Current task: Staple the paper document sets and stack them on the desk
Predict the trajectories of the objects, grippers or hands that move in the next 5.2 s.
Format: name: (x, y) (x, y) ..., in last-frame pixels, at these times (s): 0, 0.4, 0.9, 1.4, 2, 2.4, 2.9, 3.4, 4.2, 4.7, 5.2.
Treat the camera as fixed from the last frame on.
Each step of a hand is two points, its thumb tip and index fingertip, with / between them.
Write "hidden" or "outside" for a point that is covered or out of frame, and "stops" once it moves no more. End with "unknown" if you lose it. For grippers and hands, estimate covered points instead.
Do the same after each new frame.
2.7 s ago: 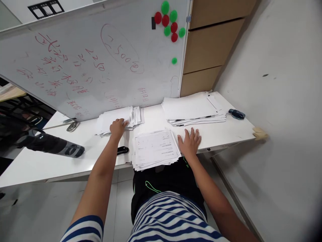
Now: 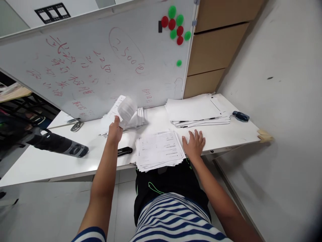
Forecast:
paper set with dense text: (122, 113) (151, 138) (153, 147) (157, 146) (158, 146) (155, 153) (148, 152) (140, 156) (141, 154) (139, 156) (146, 154)
left hand: (116, 115)/(122, 114) (131, 142)/(139, 134) (117, 153)/(128, 143) (143, 151)/(143, 147) (146, 150)/(146, 148) (126, 148)/(124, 140) (122, 154)/(118, 150) unknown
right hand: (184, 137)/(189, 131) (173, 153)/(172, 134) (172, 146)/(175, 141) (167, 148)/(171, 142) (169, 148)/(169, 146) (165, 154)/(165, 150) (158, 152)/(158, 147) (148, 153)/(150, 143) (147, 157)/(147, 147) (149, 158)/(146, 156) (163, 155)/(164, 159)

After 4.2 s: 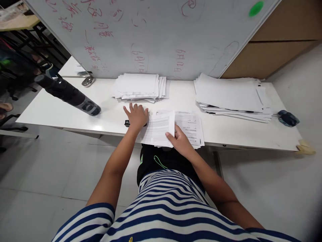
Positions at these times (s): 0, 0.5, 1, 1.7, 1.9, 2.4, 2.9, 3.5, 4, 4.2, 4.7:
black stapler: (132, 123) (138, 125) (138, 125) (138, 125) (139, 125) (139, 124) (138, 123) (133, 122) stops
paper set with dense text: (158, 128) (155, 129) (164, 129) (172, 131) (173, 131) (174, 128) stops
left hand: (147, 109)/(144, 107) (129, 116)/(133, 115) (134, 121)/(136, 121) (133, 121)/(135, 121) (133, 122)/(135, 120) (133, 121)/(135, 120) (133, 120)/(135, 119) (146, 91)/(142, 86) (151, 93)/(150, 90) (151, 92)/(149, 90) (157, 96)/(153, 99)
right hand: (166, 133)/(166, 123) (168, 135)/(163, 132) (183, 136)/(183, 140) (193, 139)/(192, 142) (193, 138)/(192, 141) (197, 133)/(199, 132) (207, 124)/(209, 119) stops

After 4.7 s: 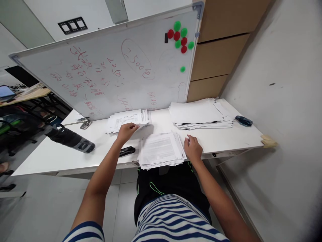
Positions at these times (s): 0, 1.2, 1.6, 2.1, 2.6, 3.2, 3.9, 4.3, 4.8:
paper set with printed table: (126, 121) (154, 140) (154, 142) (158, 145) (156, 137) (168, 146) (144, 152) (142, 150) (144, 150)
left hand: (139, 126)/(137, 129) (139, 142)/(142, 135) (148, 144)/(146, 139) (150, 148)/(146, 144) (150, 144)/(147, 139) (131, 151)/(128, 146) (130, 152)/(128, 148) (126, 146)/(128, 146) (134, 135)/(132, 134)
right hand: (187, 139)/(187, 135) (166, 146)/(167, 149) (163, 147)/(166, 139) (165, 149)/(168, 143) (163, 150)/(164, 143) (180, 148)/(178, 144) (154, 152)/(151, 147) (152, 150)/(152, 144) (152, 146)/(152, 147)

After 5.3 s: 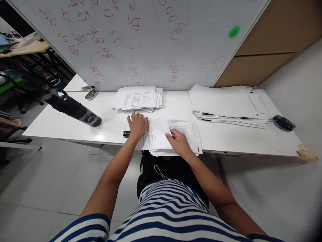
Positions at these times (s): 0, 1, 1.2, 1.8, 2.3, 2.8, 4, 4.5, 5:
black stapler: (129, 134) (136, 131) (137, 132) (137, 132) (136, 131) (132, 128) stops
paper set with printed table: (156, 134) (154, 134) (164, 131) (168, 130) (174, 136) stops
left hand: (146, 118)/(144, 117) (128, 125)/(131, 132) (128, 125)/(130, 132) (127, 125)/(130, 132) (127, 125)/(129, 132) (126, 117)/(128, 120) (146, 104)/(140, 100) (145, 101)/(141, 101) (142, 99)/(138, 101)
right hand: (167, 134)/(164, 133) (169, 137)/(169, 142) (179, 136)/(180, 140) (187, 138)/(186, 140) (201, 135)/(206, 133) (206, 133)/(206, 129) stops

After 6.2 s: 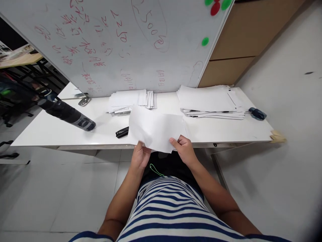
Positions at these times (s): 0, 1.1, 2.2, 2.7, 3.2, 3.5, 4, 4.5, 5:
black stapler: (123, 132) (123, 132) (123, 132) (123, 132) (130, 131) (130, 134) (133, 134) (124, 136) (132, 134)
blank white paper set: (156, 130) (158, 138) (165, 128) (164, 136) (159, 136) (152, 137) stops
left hand: (141, 135)/(143, 128) (140, 139)/(142, 132) (153, 132)/(153, 131) (141, 133)/(135, 123) (130, 134)/(127, 130) (131, 136)/(130, 132) (132, 121)/(133, 121) (139, 123)/(138, 121) (121, 127)/(125, 123)
right hand: (170, 139)/(168, 139) (176, 141)/(181, 149) (179, 135)/(178, 134) (178, 138)/(177, 138) (172, 138)/(171, 138) (162, 138)/(162, 139) (159, 138)/(158, 135) (159, 140)/(158, 138) (159, 140)/(157, 141)

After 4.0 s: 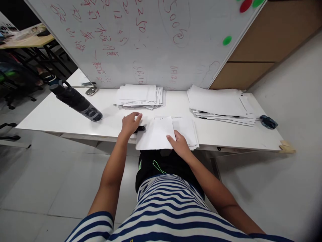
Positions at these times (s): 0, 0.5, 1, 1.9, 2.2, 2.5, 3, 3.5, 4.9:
black stapler: (139, 128) (130, 129) (139, 128) (141, 128) (141, 127) (143, 129) (143, 129) (142, 129) (136, 129)
blank white paper set: (156, 134) (157, 133) (158, 134) (169, 135) (171, 134) (172, 133) stops
left hand: (141, 114)/(141, 115) (147, 117)/(145, 116) (130, 119)/(133, 116) (139, 124)/(141, 127) (139, 124)/(141, 127) (139, 124)/(142, 126) (139, 124)/(142, 125) (140, 125)/(142, 126) (144, 97)/(146, 93)
right hand: (168, 135)/(166, 132) (168, 137)/(166, 135) (167, 137)/(165, 137) (189, 138)/(189, 142) (189, 139)/(188, 142) (190, 136)/(187, 138) (186, 134)/(192, 129) (201, 128)/(203, 126) (204, 127)/(202, 125)

